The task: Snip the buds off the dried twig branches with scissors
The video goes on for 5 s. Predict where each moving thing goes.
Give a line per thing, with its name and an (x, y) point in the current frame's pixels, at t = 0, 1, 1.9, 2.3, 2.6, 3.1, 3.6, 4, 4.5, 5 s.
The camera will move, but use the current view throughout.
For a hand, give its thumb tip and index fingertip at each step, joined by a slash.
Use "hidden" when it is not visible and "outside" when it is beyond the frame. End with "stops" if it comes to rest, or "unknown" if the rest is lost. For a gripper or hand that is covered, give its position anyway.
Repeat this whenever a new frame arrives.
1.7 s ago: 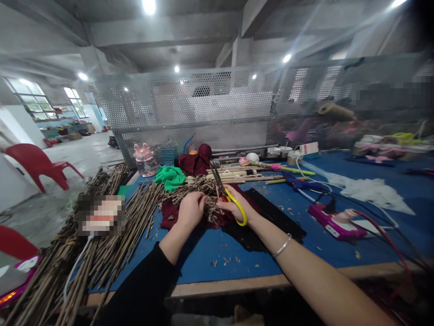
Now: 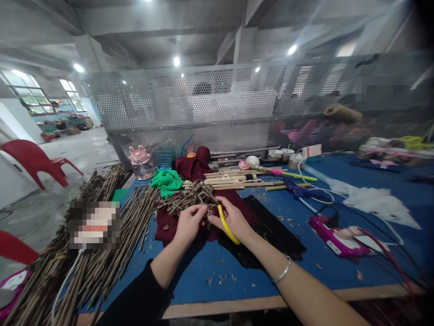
left hand: (207, 207)/(209, 210) (210, 212)/(214, 214) (208, 211)/(211, 210) (207, 210)/(210, 209) (207, 210)/(209, 211) (205, 209)/(208, 213) (206, 210)/(206, 205) (209, 212)/(211, 217) stops
right hand: (211, 218)/(213, 201) (208, 227)/(210, 206) (204, 230)/(210, 203) (204, 230)/(209, 206) (205, 227)/(209, 209) (206, 227)/(211, 208) (205, 221)/(211, 208) (204, 226)/(211, 206) (204, 226)/(210, 205) (205, 226)/(209, 210)

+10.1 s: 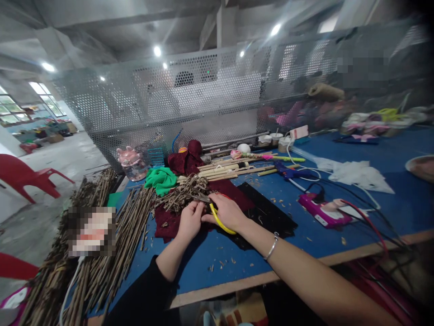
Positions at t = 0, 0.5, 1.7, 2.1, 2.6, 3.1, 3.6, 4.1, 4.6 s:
left hand: (203, 203)/(205, 211) (203, 202)/(205, 208) (201, 203)/(204, 209) (200, 202)/(203, 205) (200, 204)/(203, 207) (200, 201)/(202, 207) (198, 202)/(201, 206) (196, 202)/(198, 209) (198, 201)/(197, 206)
right hand: (203, 218)/(209, 202) (206, 215)/(209, 203) (204, 217)/(208, 201) (205, 214)/(211, 203) (202, 219)/(207, 202) (204, 214)/(208, 203) (208, 220)/(208, 201) (206, 220)/(206, 204) (210, 209)/(212, 202)

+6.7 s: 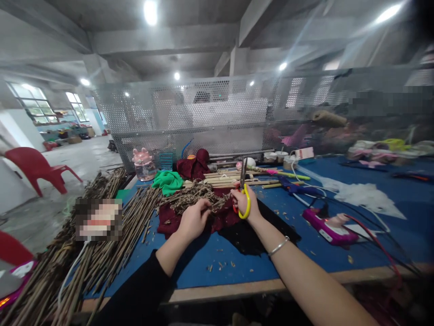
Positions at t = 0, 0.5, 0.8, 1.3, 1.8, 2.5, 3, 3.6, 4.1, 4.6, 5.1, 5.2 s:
scissors with yellow and red handles: (243, 190) (241, 192) (239, 192) (237, 194) (235, 193) (249, 188) (259, 187) (253, 186) (226, 200) stops
dried twig with buds: (213, 207) (209, 205) (208, 205) (213, 205) (205, 206) (197, 199) (194, 195) (190, 198) (207, 199) (209, 206) stops
left hand: (208, 213)/(211, 208) (207, 214)/(205, 198) (205, 214)/(206, 201) (212, 210)/(212, 209) (205, 205)/(205, 207) (194, 191)/(190, 197) (195, 195)/(189, 193) (189, 193)/(189, 190) (215, 210)/(202, 187) (215, 210)/(216, 200) (214, 211)/(214, 215) (209, 206)/(210, 213)
right hand: (231, 189)/(232, 186) (228, 191)/(232, 187) (225, 192)/(229, 187) (223, 193)/(225, 189) (224, 194)/(226, 188) (236, 187)/(239, 182) (246, 184)/(250, 179) (244, 182)/(248, 184) (215, 203)/(215, 198) (217, 204)/(216, 197) stops

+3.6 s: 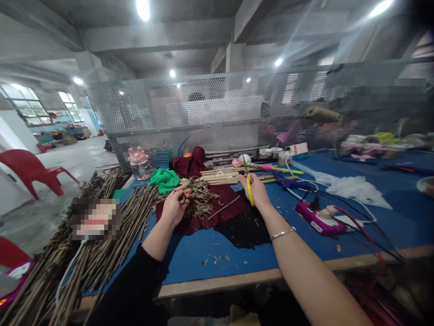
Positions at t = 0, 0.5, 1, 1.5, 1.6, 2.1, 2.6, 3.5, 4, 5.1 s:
scissors with yellow and red handles: (248, 181) (221, 196) (221, 194) (224, 195) (222, 195) (219, 206) (219, 206) (219, 209) (228, 196) (243, 234)
dried twig with buds: (186, 195) (203, 195) (205, 202) (206, 205) (205, 203) (199, 201) (198, 201) (201, 202) (197, 202) (206, 205)
left hand: (185, 189)/(185, 187) (211, 206)/(198, 183) (210, 206)/(212, 196) (210, 207)/(210, 210) (204, 201)/(206, 208) (199, 197)/(201, 202) (196, 197)/(199, 199) (199, 199)/(201, 204) (199, 203)/(194, 192) (205, 207)/(205, 217)
right hand: (239, 177)/(243, 179) (211, 199)/(210, 194) (212, 199)/(212, 193) (213, 197)/(213, 191) (212, 197)/(213, 191) (208, 211)/(210, 198) (208, 213)/(211, 198) (208, 213)/(211, 207) (215, 198)/(220, 196) (238, 210)/(226, 234)

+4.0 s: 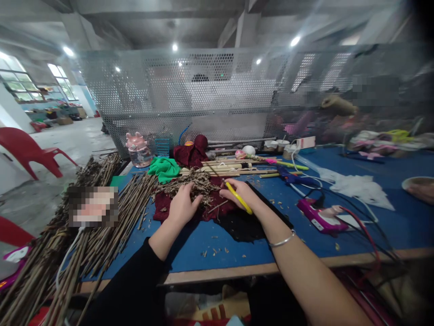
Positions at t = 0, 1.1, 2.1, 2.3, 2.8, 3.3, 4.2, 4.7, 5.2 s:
scissors with yellow and red handles: (231, 190) (244, 229) (243, 225) (243, 225) (242, 225) (246, 226) (247, 206) (213, 197) (217, 201)
dried twig with buds: (198, 194) (207, 198) (208, 200) (208, 200) (206, 199) (210, 201) (204, 193) (201, 192) (207, 196)
left hand: (200, 195)/(195, 184) (206, 200)/(206, 210) (209, 204)/(208, 212) (207, 204)/(206, 212) (206, 202)/(205, 209) (212, 203)/(210, 212) (203, 191)/(205, 201) (205, 190)/(207, 192) (210, 197)/(212, 197)
right hand: (217, 192)/(222, 190) (240, 205)/(226, 228) (239, 203)/(230, 225) (236, 205)/(231, 226) (234, 207)/(231, 226) (240, 202)/(231, 225) (232, 200)/(235, 205) (200, 201)/(205, 186) (205, 205)/(209, 185)

